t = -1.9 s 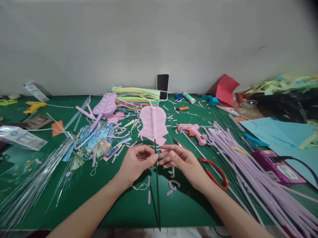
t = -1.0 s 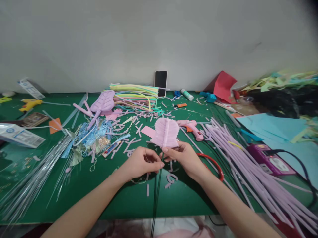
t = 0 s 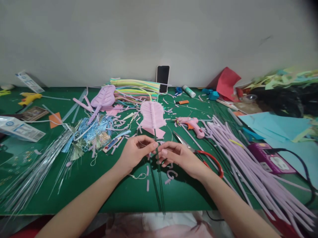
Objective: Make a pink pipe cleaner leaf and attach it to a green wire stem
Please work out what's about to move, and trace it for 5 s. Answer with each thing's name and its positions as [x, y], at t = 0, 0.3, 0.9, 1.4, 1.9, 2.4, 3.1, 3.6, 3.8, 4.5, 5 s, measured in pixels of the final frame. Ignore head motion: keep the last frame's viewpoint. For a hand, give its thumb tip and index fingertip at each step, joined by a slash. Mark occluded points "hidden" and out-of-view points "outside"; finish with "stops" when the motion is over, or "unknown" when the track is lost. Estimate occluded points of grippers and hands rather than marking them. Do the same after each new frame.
pink pipe cleaner leaf on green wire stem: [153, 120] [149, 113] [165, 109] [156, 105] [155, 103] [162, 98] [166, 101] [168, 100] [183, 108] [187, 124] [191, 123]
pink hot glue gun: [191, 123] [191, 123] [191, 123] [191, 123] [192, 122] [221, 108] [192, 128] [210, 114] [215, 110] [219, 114] [222, 113]
left hand: [160, 145]/[157, 147] [157, 143]/[156, 142] [162, 146]/[164, 145] [156, 138]/[157, 140] [147, 132]/[152, 136] [153, 130]/[155, 136] [156, 133]/[160, 138] [157, 132]/[161, 140] [164, 139]/[166, 148] [173, 151]/[171, 156] [149, 153]/[144, 158]
right hand: [160, 153]/[158, 153] [154, 156]/[157, 164] [158, 151]/[156, 160] [185, 136]/[184, 138] [188, 125]/[195, 125] [198, 118]/[211, 123] [185, 134]/[194, 143] [195, 122]/[196, 126] [205, 120]/[201, 120] [192, 122]/[200, 119] [195, 120]/[204, 122]

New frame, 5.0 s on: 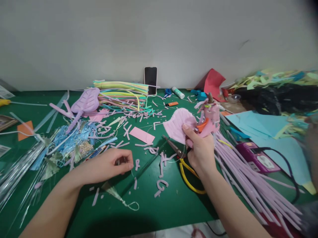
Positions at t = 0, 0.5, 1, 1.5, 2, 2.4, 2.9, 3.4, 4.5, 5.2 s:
pink pipe cleaner leaf on green wire stem: [179, 128] [179, 127] [156, 109] [157, 109] [157, 109] [156, 108] [142, 99] [136, 94] [160, 97] [155, 102]
pink hot glue gun: [209, 117] [209, 116] [197, 125] [181, 137] [179, 138] [180, 138] [192, 134] [211, 139] [187, 144] [204, 140]
left hand: [136, 164]/[129, 171] [156, 158]/[154, 167] [140, 141]/[139, 150] [140, 142]/[140, 151] [140, 143]/[140, 152] [140, 142]/[140, 151] [134, 138]/[135, 145] [133, 137]/[129, 143] [142, 146]/[138, 151] [139, 140]/[139, 146]
right hand: [183, 125]/[192, 126] [184, 124]/[193, 127] [178, 133]/[187, 141] [174, 141]/[182, 157] [174, 141]/[180, 157] [174, 142]/[181, 157] [178, 139]/[185, 150] [184, 138]/[189, 139] [174, 140]/[177, 140] [181, 139]/[186, 140]

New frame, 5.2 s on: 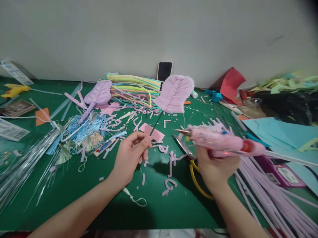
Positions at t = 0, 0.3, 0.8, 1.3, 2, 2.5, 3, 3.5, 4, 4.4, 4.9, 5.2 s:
pink pipe cleaner leaf on green wire stem: [172, 97] [165, 98] [171, 93] [178, 99] [182, 99] [182, 99] [183, 99] [155, 123] [157, 113] [159, 105] [163, 106] [163, 106]
pink hot glue gun: [224, 143] [255, 134] [186, 129] [186, 129] [186, 129] [186, 129] [186, 129] [186, 129] [187, 130] [196, 136] [191, 139] [191, 139]
left hand: [152, 136]/[150, 142] [150, 134]/[150, 141] [152, 136]/[148, 146] [162, 145]/[155, 152] [166, 150]/[158, 155] [168, 150]/[158, 155] [168, 151]/[160, 155] [163, 175]/[155, 182] [159, 160]/[154, 167] [157, 153]/[157, 162] [161, 153]/[160, 161] [161, 153]/[160, 162]
right hand: [196, 139]/[202, 141] [217, 132]/[222, 141] [182, 137]/[190, 134] [174, 142]/[174, 143] [172, 143]/[174, 146] [173, 145]/[174, 147] [172, 144]/[174, 147] [173, 168]/[165, 164] [185, 135]/[193, 135] [187, 146]/[198, 152] [186, 150]/[193, 155] [186, 149]/[194, 155]

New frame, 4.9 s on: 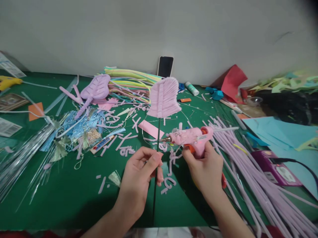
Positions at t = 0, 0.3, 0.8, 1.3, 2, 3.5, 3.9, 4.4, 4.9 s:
pink pipe cleaner leaf on green wire stem: [163, 102] [164, 102] [164, 100] [162, 100] [158, 100] [158, 98] [154, 99] [156, 104] [158, 106]
pink hot glue gun: [192, 138] [192, 138] [194, 139] [198, 139] [206, 142] [204, 144] [203, 143] [203, 143] [199, 144]
right hand: [186, 148]/[193, 153] [186, 147]/[194, 153] [188, 149]/[198, 156] [190, 148]/[202, 159] [195, 147]/[208, 159] [193, 148]/[205, 160] [192, 148]/[204, 158] [192, 148]/[201, 155] [192, 148]/[198, 151]

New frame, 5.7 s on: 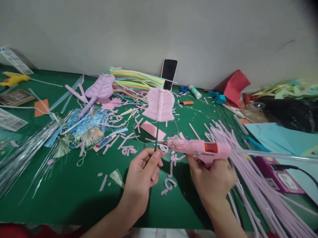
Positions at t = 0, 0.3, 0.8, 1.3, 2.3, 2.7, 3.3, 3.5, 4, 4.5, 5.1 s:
pink pipe cleaner leaf on green wire stem: [160, 108] [161, 108] [156, 105] [164, 105] [170, 106] [170, 107] [164, 108] [161, 122] [159, 139] [156, 137] [158, 137]
pink hot glue gun: [201, 149] [200, 149] [220, 130] [207, 135] stops
left hand: [161, 150]/[161, 158] [162, 150]/[162, 158] [158, 150]/[162, 157] [165, 156]/[167, 164] [167, 159]/[168, 172] [167, 158]/[168, 172] [172, 169]/[173, 171] [172, 183]/[173, 194] [147, 186]/[149, 187] [150, 179]/[149, 187] [149, 180]/[150, 188]
right hand: [193, 149]/[201, 153] [192, 149]/[201, 154] [206, 136]/[212, 143] [177, 150]/[173, 150] [171, 151]/[170, 154] [171, 151]/[170, 155] [165, 164]/[164, 160] [163, 179]/[164, 176] [159, 194]/[159, 198] [157, 192]/[159, 197] [168, 187]/[158, 195]

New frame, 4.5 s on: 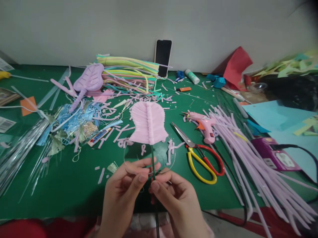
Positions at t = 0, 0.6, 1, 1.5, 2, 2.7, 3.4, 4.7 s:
pink pipe cleaner leaf on green wire stem: [150, 126] [151, 126] [153, 126] [155, 128] [154, 130] [155, 132] stops
left hand: [145, 170]/[145, 177] [144, 170]/[146, 178] [145, 169]/[146, 177] [146, 172]/[147, 179] [147, 173]/[146, 180] [148, 176]/[149, 182] [151, 179]/[150, 186] [152, 177]/[151, 183]
right hand: [152, 181]/[156, 186] [164, 176]/[154, 184] [169, 170]/[166, 178] [163, 172]/[163, 181] [161, 173]/[161, 183] [162, 175]/[162, 184] stops

